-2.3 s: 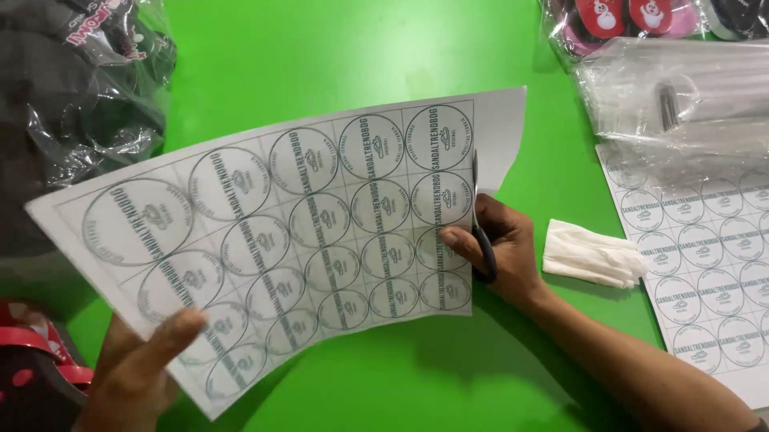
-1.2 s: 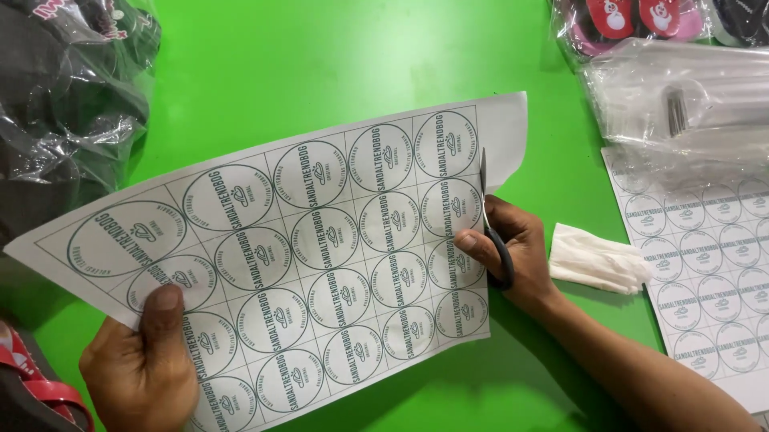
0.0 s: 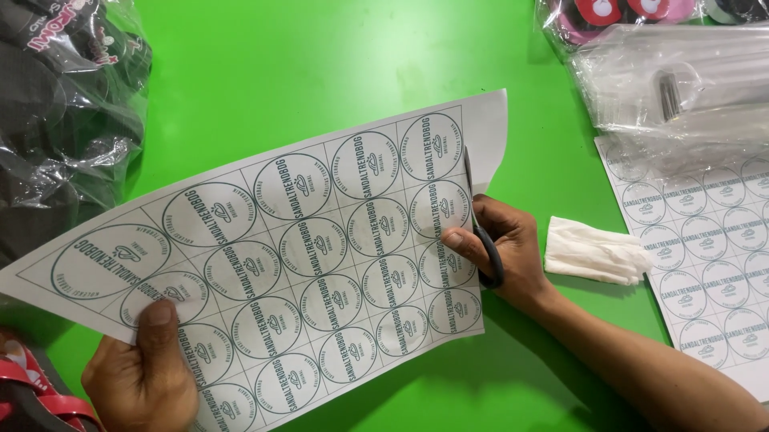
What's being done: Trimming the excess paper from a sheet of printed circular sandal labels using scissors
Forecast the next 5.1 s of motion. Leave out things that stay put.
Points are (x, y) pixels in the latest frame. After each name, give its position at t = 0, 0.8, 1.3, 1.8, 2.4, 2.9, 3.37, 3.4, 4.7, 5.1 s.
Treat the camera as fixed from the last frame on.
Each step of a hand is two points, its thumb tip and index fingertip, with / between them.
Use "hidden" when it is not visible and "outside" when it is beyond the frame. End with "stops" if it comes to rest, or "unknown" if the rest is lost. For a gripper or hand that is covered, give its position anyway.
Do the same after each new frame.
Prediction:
sheet of printed circular labels: (300, 264) (300, 258) (313, 264) (312, 261) (312, 261) (312, 260) (323, 274) stops
white paper strip: (487, 150) (490, 145) (502, 150) (501, 151) (500, 152) (499, 151) (506, 157) (506, 157) stops
left hand: (157, 306)/(168, 306) (162, 305)/(178, 324) (171, 306)/(182, 306) (172, 304)/(173, 290) (174, 305)/(174, 287) (174, 305)/(175, 290) (182, 312)/(193, 317) (181, 312)/(194, 323) (180, 313)/(172, 289) (179, 314)/(166, 286)
right hand: (446, 234)/(457, 238) (444, 231)/(473, 247) (452, 225)/(471, 234) (449, 224)/(469, 235) (450, 224)/(470, 239) (449, 225)/(472, 239) (456, 221)/(462, 225) (456, 221)/(462, 225) (457, 219)/(456, 217) (457, 219)/(455, 216)

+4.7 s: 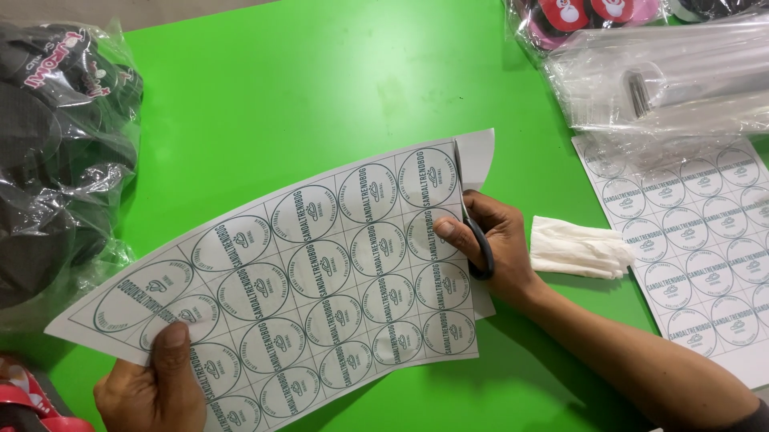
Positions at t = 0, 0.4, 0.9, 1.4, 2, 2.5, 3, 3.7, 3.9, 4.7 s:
sheet of printed circular labels: (310, 286) (309, 286) (314, 291) (317, 295) (315, 294) (318, 305) (291, 288) (92, 394) (151, 429) (87, 390)
black-handled scissors: (469, 221) (467, 221) (468, 217) (469, 214) (468, 215) (470, 213) (487, 253) (341, 386) (373, 358) (333, 386)
white paper strip: (476, 168) (474, 168) (476, 167) (479, 166) (476, 167) (329, 346) stops
left hand: (174, 330)/(167, 307) (174, 331)/(161, 304) (176, 332)/(168, 306) (178, 334)/(171, 305) (178, 332)/(184, 326) (180, 341)/(189, 339) outside/(149, 410) outside outside outside
right hand: (439, 224)/(440, 222) (439, 224)/(438, 221) (439, 222)/(439, 220) (444, 219)/(439, 213) (439, 218)/(442, 221) (433, 227)/(441, 204) (440, 269)/(441, 234) (303, 410)/(317, 367) (332, 371)/(346, 339) (292, 425)/(308, 364)

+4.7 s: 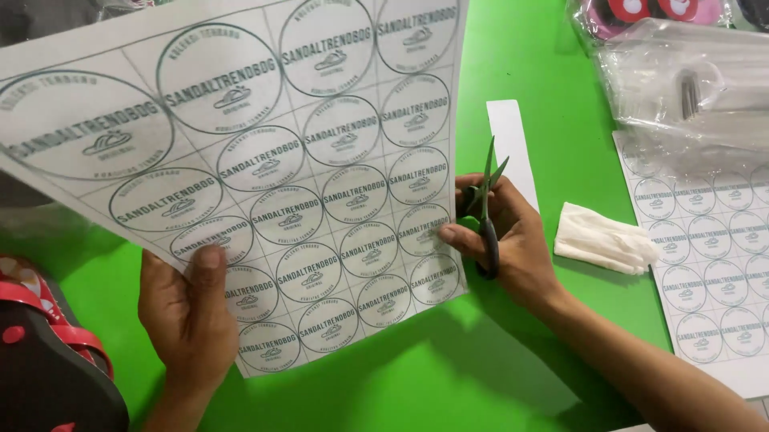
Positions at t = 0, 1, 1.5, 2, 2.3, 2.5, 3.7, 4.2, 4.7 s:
sheet of printed circular labels: (288, 162) (244, 78) (263, 97) (273, 111) stops
black-handled scissors: (484, 206) (471, 196) (451, 230) stops
left hand: (210, 251)/(182, 205) (210, 187)/(204, 169) (226, 189)/(207, 159) (229, 196)/(211, 165) stops
right hand: (445, 234)/(454, 193) (446, 212)/(445, 178) (432, 245)/(426, 220) (432, 248)/(425, 222) (433, 248)/(427, 222) stops

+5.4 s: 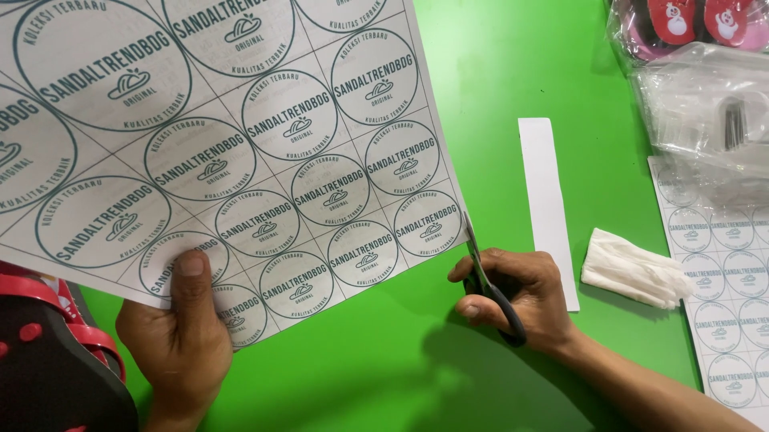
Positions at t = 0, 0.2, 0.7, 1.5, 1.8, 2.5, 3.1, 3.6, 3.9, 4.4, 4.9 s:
black-handled scissors: (482, 283) (482, 282) (481, 278) (482, 278) (481, 272) (478, 268) (479, 263) stops
left hand: (194, 259)/(176, 219) (195, 259)/(175, 218) (197, 258)/(174, 220) (195, 260)/(171, 219) (200, 263)/(179, 225) (199, 264)/(180, 224) (203, 267)/(195, 233) (204, 265)/(189, 226) (206, 264)/(193, 226) (207, 272)/(200, 239) (207, 271)/(194, 234)
right hand: (459, 305)/(456, 280) (459, 303)/(456, 280) (457, 301)/(456, 280) (455, 300)/(457, 281) (457, 295)/(455, 273) (450, 289)/(451, 271) (455, 287)/(451, 267) (452, 284)/(453, 268) stops

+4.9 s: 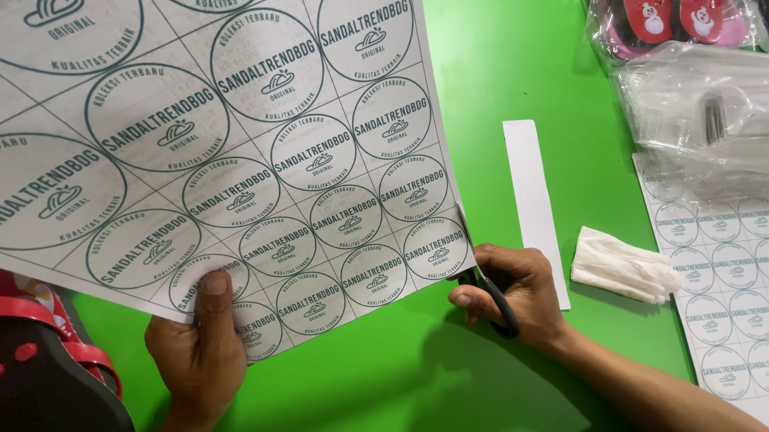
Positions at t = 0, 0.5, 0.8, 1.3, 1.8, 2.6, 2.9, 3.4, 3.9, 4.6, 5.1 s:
sheet of printed circular labels: (267, 168) (267, 171) (272, 178) (272, 176) (273, 174) (281, 182) (281, 179) (279, 176) (286, 182) (285, 179) (284, 176)
black-handled scissors: (478, 275) (478, 273) (482, 272) (482, 270) (482, 269) (483, 267) (483, 266) (484, 264) (482, 256) stops
left hand: (217, 279)/(206, 242) (220, 280)/(213, 248) (224, 285)/(218, 255) (222, 285)/(219, 256) (222, 282)/(231, 266) (231, 289)/(230, 263) (230, 288)/(229, 260) (230, 286)/(229, 258) (235, 293)/(246, 274) (234, 290)/(248, 275) (234, 288)/(239, 261)
right hand: (452, 294)/(460, 289) (451, 293)/(460, 288) (453, 292)/(459, 283) (453, 290)/(458, 284) (451, 288)/(460, 286) (453, 285)/(462, 282) (452, 283)/(463, 283) (451, 283)/(464, 283) (452, 275)/(459, 277) stops

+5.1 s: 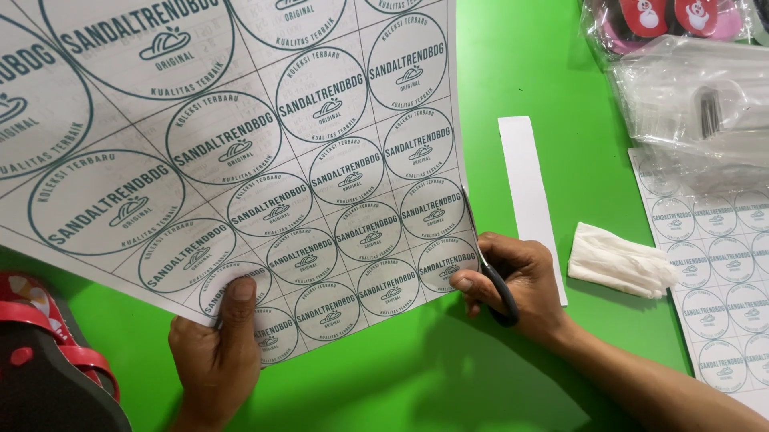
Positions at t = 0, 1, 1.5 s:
left hand: (243, 285)/(247, 259) (247, 287)/(254, 329) (246, 287)/(262, 295)

